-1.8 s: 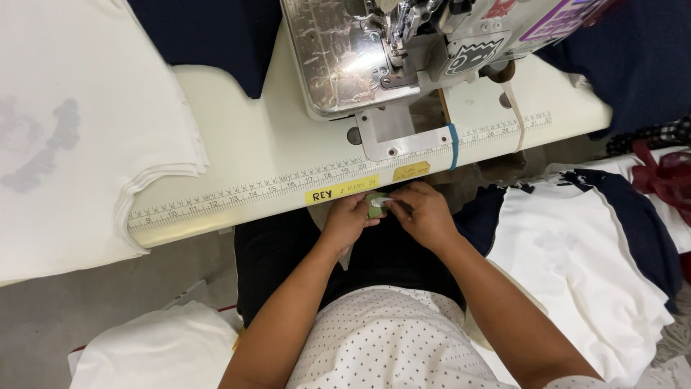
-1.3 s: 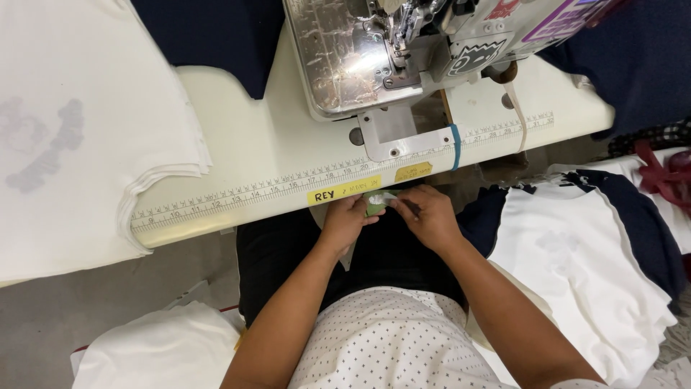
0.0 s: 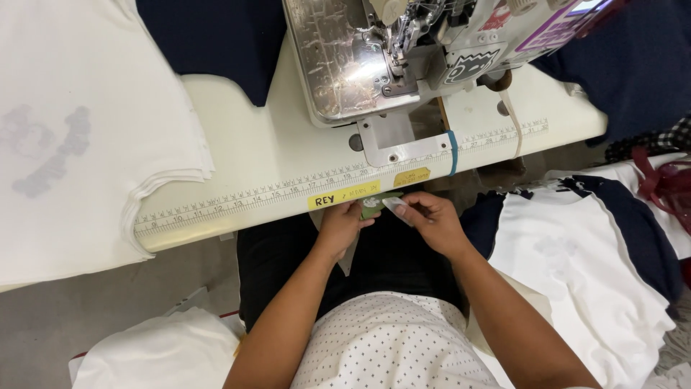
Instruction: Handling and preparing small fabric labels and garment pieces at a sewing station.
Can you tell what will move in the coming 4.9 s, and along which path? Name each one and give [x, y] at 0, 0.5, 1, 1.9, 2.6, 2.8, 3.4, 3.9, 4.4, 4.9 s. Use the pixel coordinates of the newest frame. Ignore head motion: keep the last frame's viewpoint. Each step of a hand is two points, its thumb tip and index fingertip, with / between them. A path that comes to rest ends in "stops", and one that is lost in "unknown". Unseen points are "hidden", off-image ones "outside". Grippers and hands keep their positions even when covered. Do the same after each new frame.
green leaf: [376, 204] [383, 210] [392, 220] [389, 244] [381, 252] [385, 253] [393, 241] [442, 221] [446, 226] [446, 240]
small translucent sachet of white paste: [394, 204] [412, 212] [434, 220] [422, 247] [417, 254] [413, 253] [423, 247] [466, 229] [490, 225] [489, 227]
left hand: [361, 202]/[358, 188] [366, 204]/[376, 196] [369, 214]/[385, 207] [379, 248]/[381, 243] [368, 271]/[370, 262] [364, 265]/[366, 261] [376, 244]/[376, 247] [437, 227]/[443, 216] [438, 234]/[440, 227] [438, 239]/[449, 230]
right hand: [397, 207]/[396, 205] [413, 210]/[409, 208] [434, 204]/[423, 204] [408, 243]/[403, 234] [421, 256]/[404, 239] [418, 257]/[401, 236] [431, 253]/[412, 234] [446, 228]/[445, 228] [462, 222]/[458, 225] [455, 236]/[461, 227]

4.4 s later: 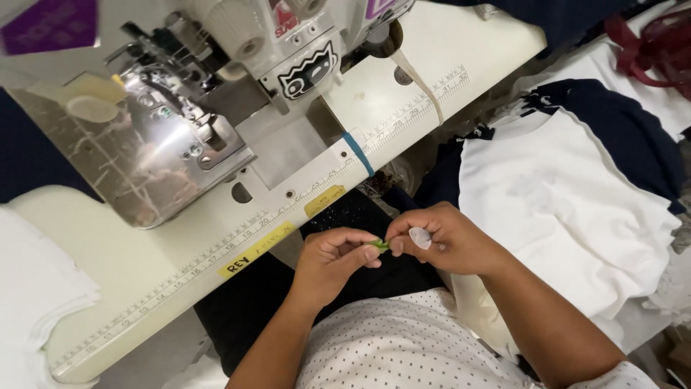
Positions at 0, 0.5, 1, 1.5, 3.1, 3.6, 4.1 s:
green leaf: [379, 245] [379, 266] [387, 252] [384, 257] [306, 242] [370, 229] [372, 228]
small translucent sachet of white paste: [420, 237] [420, 238] [429, 267] [409, 300] [456, 186] [501, 179] [491, 174]
left hand: [376, 251]/[379, 240] [371, 267]/[380, 252] [387, 258]/[383, 233] [380, 260]/[383, 246] [319, 249]/[322, 228] [369, 231]/[373, 221] [373, 234]/[376, 225]
right hand: [389, 242]/[385, 249] [386, 260]/[391, 246] [392, 262]/[385, 247] [389, 268]/[385, 255] [462, 190]/[455, 182] [501, 175]/[498, 175] [500, 164]/[490, 170]

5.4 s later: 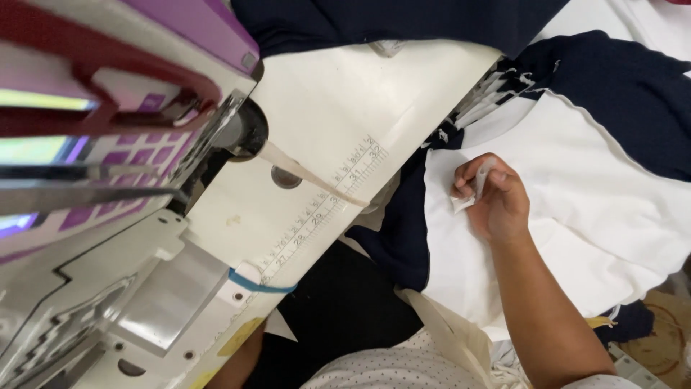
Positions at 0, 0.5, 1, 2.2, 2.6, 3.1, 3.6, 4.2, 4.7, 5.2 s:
small translucent sachet of white paste: [475, 188] [491, 210] [486, 258] [302, 343] [303, 325] [285, 322] [348, 334] [357, 318] [372, 357] outside
right hand: [492, 178]/[467, 179] [515, 199]/[481, 194] [514, 248]/[475, 235] [304, 347]/[305, 342] [305, 335]/[302, 329] [279, 376]/[301, 380] outside/[355, 385] [367, 349]/[351, 343] outside/[380, 388] outside

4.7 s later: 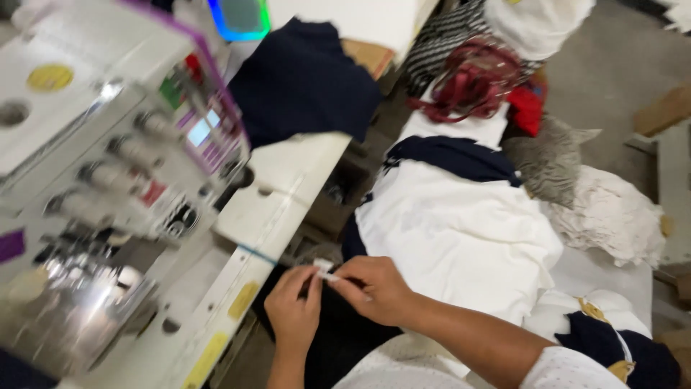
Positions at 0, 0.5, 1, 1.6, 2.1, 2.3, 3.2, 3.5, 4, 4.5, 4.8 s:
small translucent sachet of white paste: [325, 270] [320, 289] [330, 298] [343, 370] [322, 362] [316, 341] [371, 304] [388, 292] [420, 315] hidden hidden
translucent beige plastic bag: [416, 351] [416, 351] [416, 351] [416, 351] [416, 351] [416, 351] [416, 351] [416, 324] [413, 321] [410, 321] [416, 332]
clear pouch with dark contents and red-blue edge: hidden hidden hidden hidden hidden hidden hidden hidden [408, 331] [392, 328] [388, 321]
left hand: [313, 274]/[316, 271] [306, 292]/[308, 286] [313, 299]/[318, 295] [335, 374]/[329, 383] [328, 356]/[327, 350] [307, 336]/[320, 334] [330, 288]/[327, 283] [382, 298]/[379, 285] [390, 354]/[394, 361] [386, 358]/[392, 360] [404, 362]/[369, 292]
right hand: [330, 282]/[333, 284] [330, 302]/[330, 313] [353, 303]/[356, 317] [338, 366]/[331, 370] [325, 347]/[336, 350] [323, 337]/[319, 337] [343, 297]/[335, 299] [403, 292]/[401, 294] [428, 328]/[431, 326] [410, 337]/[412, 331] [408, 333]/[414, 332]

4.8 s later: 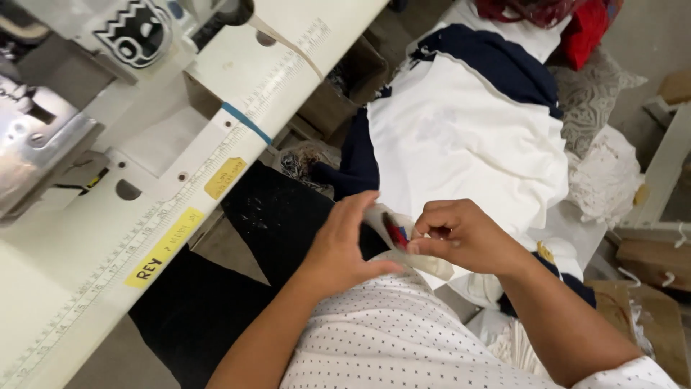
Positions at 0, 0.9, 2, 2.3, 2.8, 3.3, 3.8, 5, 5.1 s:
clear pouch with dark contents and red-blue edge: [391, 231] [371, 223] [366, 215] [365, 215] [355, 211] [330, 210] [333, 215] [331, 228] [330, 229]
left hand: [402, 274]/[377, 197] [377, 252]/[369, 215] [358, 220]/[366, 218] [356, 221]/[364, 213] [340, 220]/[351, 210] [314, 219]/[325, 211] [323, 222]/[329, 210] [320, 222]/[328, 223] [320, 222]/[329, 225]
right hand: [411, 246]/[417, 247] [400, 231]/[382, 212] [389, 210]/[378, 199] [386, 204]/[379, 198] [393, 190]/[389, 191] [390, 98]/[396, 87] [354, 208]/[340, 200] [338, 224]/[328, 212] [339, 226]/[328, 210]

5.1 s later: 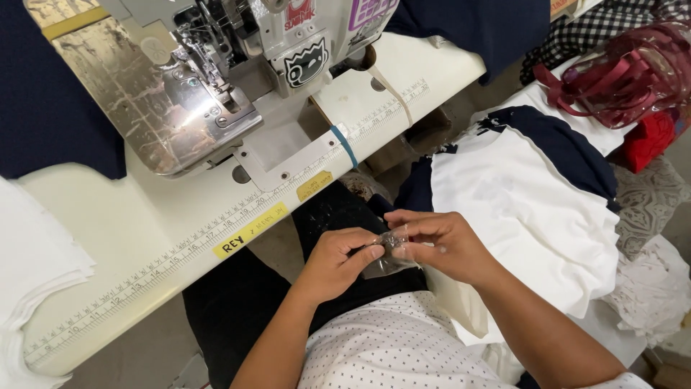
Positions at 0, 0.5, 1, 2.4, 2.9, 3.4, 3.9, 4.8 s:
clear pouch with dark contents and red-blue edge: [388, 253] [388, 265] [374, 279] [376, 278] [381, 287] [288, 318] [317, 296] [350, 290]
left hand: [383, 244]/[390, 249] [389, 266]/[390, 261] [380, 265]/[381, 284] [393, 279]/[367, 294] [388, 293]/[382, 294] [297, 325]/[301, 325] [323, 306]/[328, 303] [360, 300]/[359, 294]
right hand: [396, 253]/[391, 236] [393, 254]/[386, 242] [384, 272]/[377, 253] [392, 262]/[384, 259] [407, 273]/[392, 271] unknown

